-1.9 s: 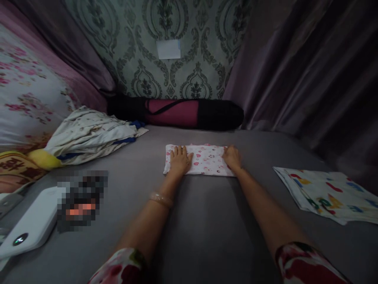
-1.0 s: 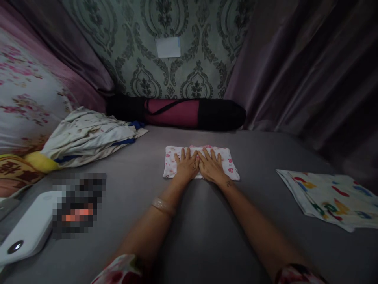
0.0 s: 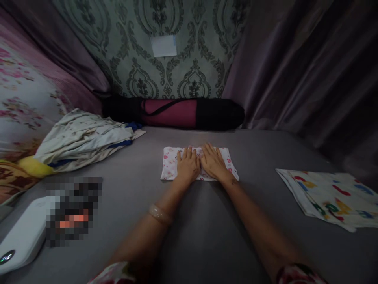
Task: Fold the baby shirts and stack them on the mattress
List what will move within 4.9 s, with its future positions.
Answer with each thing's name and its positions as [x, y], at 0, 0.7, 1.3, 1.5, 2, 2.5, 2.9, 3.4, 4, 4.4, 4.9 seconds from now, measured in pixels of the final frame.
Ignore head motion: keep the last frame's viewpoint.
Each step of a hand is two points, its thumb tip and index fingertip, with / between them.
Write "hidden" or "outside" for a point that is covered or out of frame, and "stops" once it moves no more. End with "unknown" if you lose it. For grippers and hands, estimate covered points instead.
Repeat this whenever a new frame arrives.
left hand: [198, 158]/[195, 150] [194, 159]/[186, 150] [188, 157]/[178, 149] [186, 155]/[177, 148] [179, 156]/[173, 149] [185, 153]/[181, 147] [192, 155]/[189, 148] [184, 146]/[182, 141] [169, 142]/[169, 137] [168, 142]/[169, 138] [180, 151]/[182, 147]
right hand: [202, 157]/[201, 148] [207, 159]/[207, 150] [211, 158]/[213, 149] [214, 155]/[216, 147] [220, 155]/[220, 149] [213, 152]/[214, 145] [201, 152]/[201, 145] [189, 158]/[188, 148] [177, 168]/[176, 157] [164, 183]/[160, 171] [190, 159]/[191, 148]

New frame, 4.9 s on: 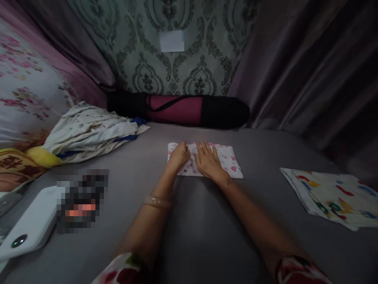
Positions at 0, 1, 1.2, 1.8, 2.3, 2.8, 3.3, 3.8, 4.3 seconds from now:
white baby shirt with pink hearts and pink collar: [204, 160] [204, 160] [204, 160] [204, 159] [204, 159] [216, 154] [220, 132] [209, 167] [204, 166]
left hand: [185, 147]/[186, 143] [189, 150]/[183, 143] [189, 150]/[183, 144] [177, 150]/[181, 144] [177, 149]/[180, 145] [164, 143]/[162, 139] [176, 132]/[177, 129] [172, 162]/[179, 160] [201, 159]/[203, 152]
right hand: [196, 155]/[196, 144] [219, 153]/[218, 146] [219, 154]/[219, 147] [226, 149]/[223, 145] [230, 149]/[226, 146] unknown

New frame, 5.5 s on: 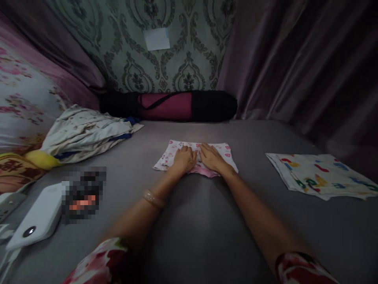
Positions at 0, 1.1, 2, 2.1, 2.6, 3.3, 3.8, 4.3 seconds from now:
left hand: [196, 151]/[192, 151] [189, 150]/[184, 144] [180, 147]/[175, 143] [181, 147]/[176, 141] [190, 152]/[189, 145] [193, 154]/[189, 147] [188, 152]/[185, 144] [197, 156]/[192, 147]
right hand: [200, 152]/[199, 145] [207, 150]/[208, 144] [212, 148]/[214, 142] [204, 148]/[205, 141] [194, 152]/[193, 144] [199, 155]/[199, 145] [193, 155]/[194, 145] [203, 153]/[204, 145]

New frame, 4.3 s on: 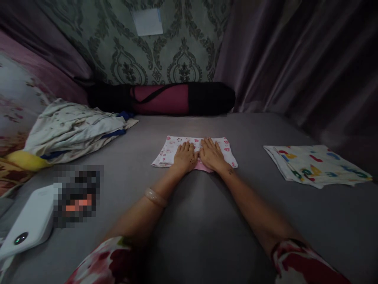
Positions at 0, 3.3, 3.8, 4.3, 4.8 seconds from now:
white baby shirt with pink hearts and pink collar: [196, 153] hidden [253, 150] [322, 157] [327, 158]

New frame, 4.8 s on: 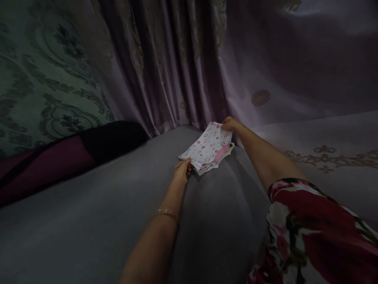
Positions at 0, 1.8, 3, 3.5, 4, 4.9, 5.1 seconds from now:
cream button-up baby shirt with small prints: hidden hidden hidden hidden hidden [104, 205] [111, 210]
left hand: [192, 157]/[190, 162] [193, 180]/[190, 178] outside unknown
right hand: [222, 129]/[222, 128] [189, 157]/[189, 152] [131, 214]/[132, 205] [120, 230]/[121, 215] [119, 230]/[118, 218] [115, 170]/[125, 165] unknown

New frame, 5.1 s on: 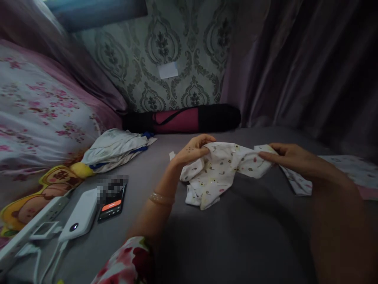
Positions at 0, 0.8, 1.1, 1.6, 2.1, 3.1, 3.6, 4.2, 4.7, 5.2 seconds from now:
cream button-up baby shirt with small prints: [216, 168] [216, 176] [217, 177] [224, 174] [223, 172] [224, 171] [223, 171] [219, 168] [213, 160] [209, 153]
left hand: [210, 153]/[216, 143] [220, 148]/[219, 149] [218, 153]/[217, 151] [208, 167]/[206, 161] [199, 146]/[198, 146] [201, 148]/[201, 147] [200, 148]/[198, 147] [194, 139]/[192, 140] [187, 133]/[186, 139] [168, 130]/[167, 132]

